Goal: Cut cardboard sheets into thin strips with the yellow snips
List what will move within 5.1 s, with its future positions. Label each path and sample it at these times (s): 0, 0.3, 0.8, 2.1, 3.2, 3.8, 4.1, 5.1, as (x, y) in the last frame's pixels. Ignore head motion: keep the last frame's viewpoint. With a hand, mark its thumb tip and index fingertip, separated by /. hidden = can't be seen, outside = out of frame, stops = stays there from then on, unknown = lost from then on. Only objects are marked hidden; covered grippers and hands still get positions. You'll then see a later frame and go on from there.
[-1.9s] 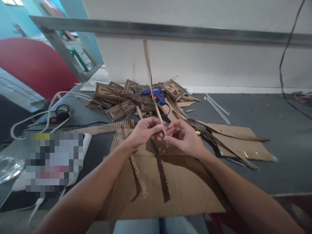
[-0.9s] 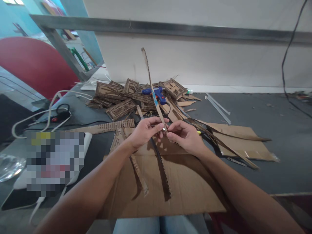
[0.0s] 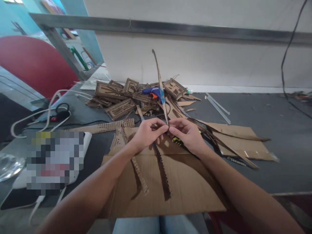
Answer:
long thin cardboard strip with a blue patch: (162, 96) (154, 101) (141, 111) (147, 104) (156, 104) (164, 105) (165, 108) (165, 110)
left hand: (171, 127)/(166, 129) (170, 129)/(167, 130) (169, 129)/(166, 131) (167, 130)/(164, 131) (164, 119)/(165, 120) (171, 128)/(170, 129) (172, 128)/(169, 132) (172, 128)/(170, 132)
right hand: (170, 129)/(169, 124) (169, 130)/(167, 124) (166, 134)/(164, 125) (166, 134)/(163, 125) (172, 128)/(171, 128) (167, 130)/(168, 133) (166, 131)/(168, 135) (167, 133)/(170, 136)

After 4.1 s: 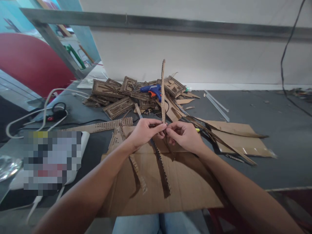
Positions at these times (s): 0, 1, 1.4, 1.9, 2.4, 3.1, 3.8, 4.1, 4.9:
long thin cardboard strip with a blue patch: (163, 106) (163, 108) (161, 106) (162, 105) (162, 105) (161, 105) (160, 102) (160, 109) (155, 109)
left hand: (170, 127)/(168, 130) (171, 127)/(168, 130) (171, 126)/(168, 128) (172, 127)/(169, 128) (171, 125)/(169, 127) (170, 125)/(168, 127) (170, 124)/(171, 123) (166, 121)/(170, 120) (168, 126)/(168, 124)

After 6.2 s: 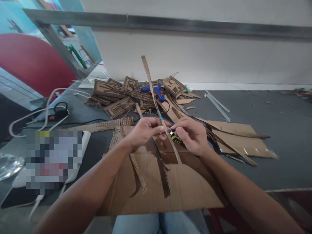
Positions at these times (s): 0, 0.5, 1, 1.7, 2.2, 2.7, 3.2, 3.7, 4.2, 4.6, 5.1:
long thin cardboard strip with a blue patch: (159, 113) (163, 116) (159, 114) (148, 97) (157, 96) (180, 113) (176, 117) (176, 118) (174, 122) stops
left hand: (169, 129)/(170, 127) (171, 135)/(168, 136) (167, 129)/(168, 127) (151, 111)/(156, 107) (158, 117)/(161, 114) (171, 134)/(169, 132) (173, 132)/(167, 134) (173, 134)/(169, 136) (171, 130)/(168, 139) (172, 133)/(168, 136) (171, 131)/(167, 136)
right hand: (177, 130)/(172, 131) (171, 137)/(169, 140) (175, 127)/(178, 131) (179, 130)/(176, 127) (172, 128)/(173, 123) (174, 123)/(172, 128) (172, 127)/(173, 133) (171, 128)/(173, 133) (173, 126)/(169, 125) (171, 129)/(169, 130) (174, 124)/(169, 126)

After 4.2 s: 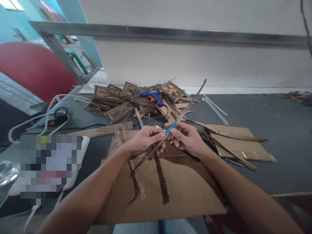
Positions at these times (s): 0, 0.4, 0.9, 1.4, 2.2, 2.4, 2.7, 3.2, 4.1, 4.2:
left hand: (169, 135)/(166, 144) (171, 138)/(166, 141) (169, 136)/(165, 140) (169, 135)/(166, 134) stops
right hand: (172, 131)/(168, 130) (169, 134)/(167, 135) (172, 129)/(168, 131) (168, 135)/(172, 142) (166, 136)/(169, 143) stops

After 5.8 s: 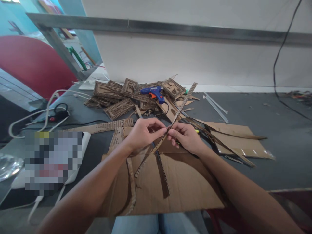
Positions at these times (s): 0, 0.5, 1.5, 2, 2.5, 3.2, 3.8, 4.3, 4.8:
long thin cardboard strip with a blue patch: (172, 124) (176, 121) (176, 129) (175, 131) (178, 122) (188, 111) (185, 111) (184, 111) (187, 111)
left hand: (167, 130)/(165, 131) (164, 127)/(166, 125) (165, 132)/(168, 131) (167, 131)/(167, 130) (160, 125)/(162, 124) (165, 130)/(163, 132) (165, 125)/(164, 127) unknown
right hand: (168, 130)/(169, 137) (172, 125)/(168, 122) unknown

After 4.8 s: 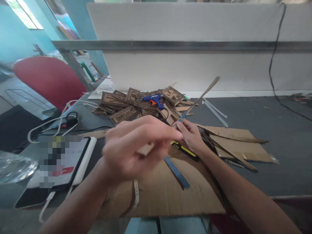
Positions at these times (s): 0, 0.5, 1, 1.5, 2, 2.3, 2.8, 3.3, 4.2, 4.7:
long thin cardboard strip with a blue patch: (184, 116) (184, 116) (182, 115) (185, 115) (182, 117) (183, 116) (183, 117) (189, 112) (191, 112) (192, 112)
left hand: (157, 128)/(167, 123) (169, 150)/(166, 155) (165, 150)/(163, 153) (169, 150)/(166, 144) (168, 146)/(165, 146) (164, 143)/(164, 147) (165, 137)/(166, 137) (170, 141)/(169, 139) (169, 139)/(168, 144) (168, 140)/(168, 145)
right hand: (177, 121)/(176, 128) (180, 121)/(177, 125) (171, 132)/(174, 135) (174, 126)/(178, 132) (172, 129)/(177, 135) (172, 129)/(177, 134) (174, 126)/(177, 132) (176, 124)/(179, 130) (170, 133)/(171, 134) (169, 133)/(170, 134)

